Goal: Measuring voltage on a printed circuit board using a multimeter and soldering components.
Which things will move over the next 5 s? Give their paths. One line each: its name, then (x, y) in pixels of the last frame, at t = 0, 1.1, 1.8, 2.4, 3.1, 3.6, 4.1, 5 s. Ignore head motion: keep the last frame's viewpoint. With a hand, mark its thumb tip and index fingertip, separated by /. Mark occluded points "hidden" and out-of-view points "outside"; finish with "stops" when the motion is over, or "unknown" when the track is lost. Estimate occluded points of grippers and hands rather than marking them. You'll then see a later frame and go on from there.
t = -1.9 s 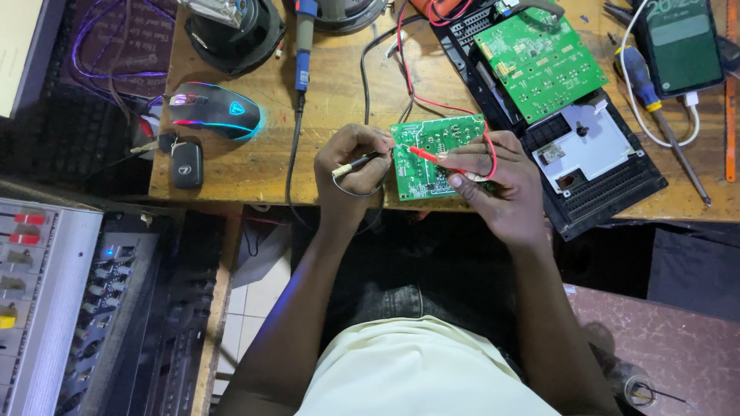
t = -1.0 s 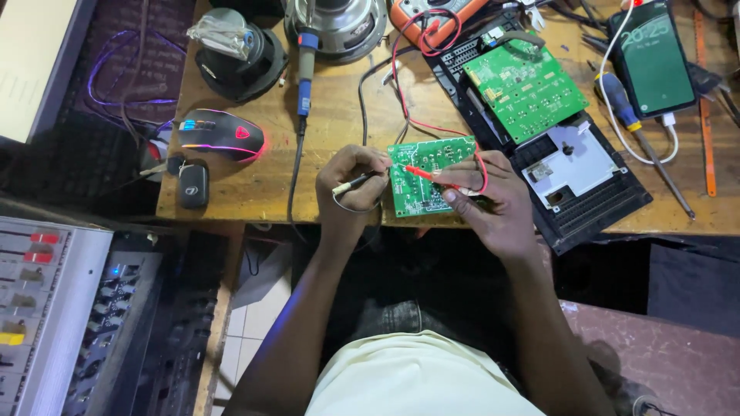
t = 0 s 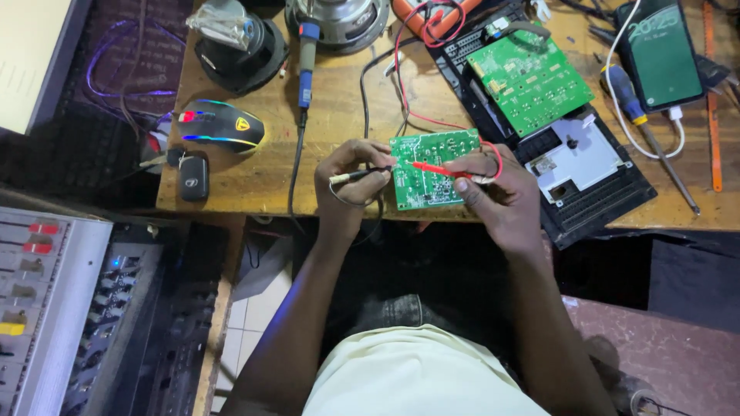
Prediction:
red multimeter probe: (450, 172) (447, 176) (451, 178) (449, 177) (449, 176) (450, 176) (466, 171) (462, 170)
left hand: (392, 171)/(383, 167) (388, 172)/(381, 168) (396, 178)/(389, 174) (396, 178)/(387, 174) (397, 179)/(388, 175) (397, 180)/(388, 175) (397, 177)/(390, 171) (405, 179)/(397, 173)
right hand: (456, 180)/(449, 168) (450, 180)/(444, 173) (460, 181)/(450, 175) (457, 178)/(449, 172) (457, 179)/(451, 173) (458, 177)/(452, 171) (475, 163)/(464, 165) (472, 164)/(463, 169)

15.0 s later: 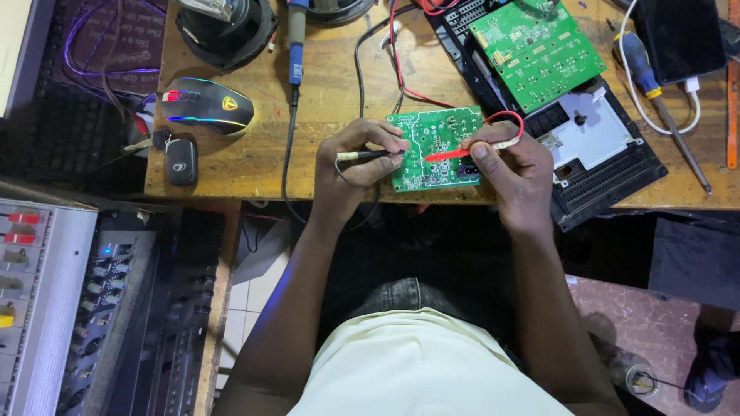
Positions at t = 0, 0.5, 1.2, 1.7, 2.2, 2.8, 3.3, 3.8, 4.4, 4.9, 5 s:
red multimeter probe: (469, 150) (470, 151) (475, 150) (486, 153) (487, 154) (486, 155) (486, 152) stops
black multimeter probe: (367, 155) (368, 155) (367, 156) (391, 165) (387, 162) stops
left hand: (403, 156)/(397, 147) (402, 155)/(396, 148) (405, 159)/(398, 149) (426, 175)/(422, 166) (425, 172)/(419, 164) stops
right hand: (476, 144)/(470, 149) (476, 144)/(470, 149) (481, 140)/(473, 146) (492, 142)/(483, 145) (495, 142)/(486, 144) (492, 145)/(481, 133) (492, 140)/(481, 129) (493, 136)/(480, 125) stops

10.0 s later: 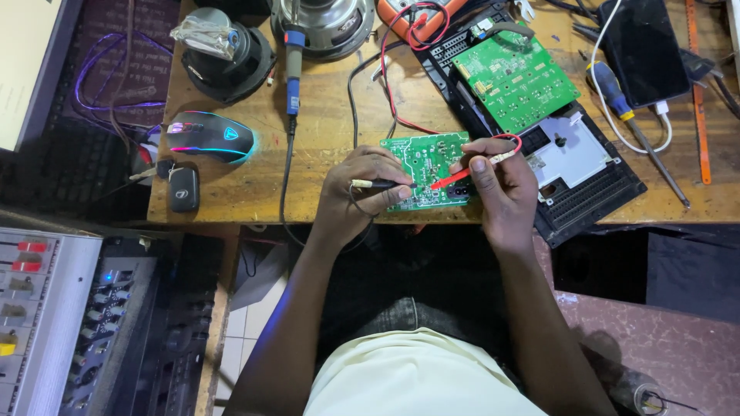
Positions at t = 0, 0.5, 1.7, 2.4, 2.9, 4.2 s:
red multimeter probe: (471, 170) (469, 171) (499, 144) stops
black multimeter probe: (378, 184) (377, 185) (362, 162) (402, 154) stops
left hand: (414, 192)/(408, 183) (411, 191)/(407, 183) (398, 157)/(396, 147) (435, 158)/(431, 146) stops
right hand: (477, 157)/(466, 148) (476, 158)/(464, 149) (471, 142)/(492, 122) (471, 140)/(484, 137) stops

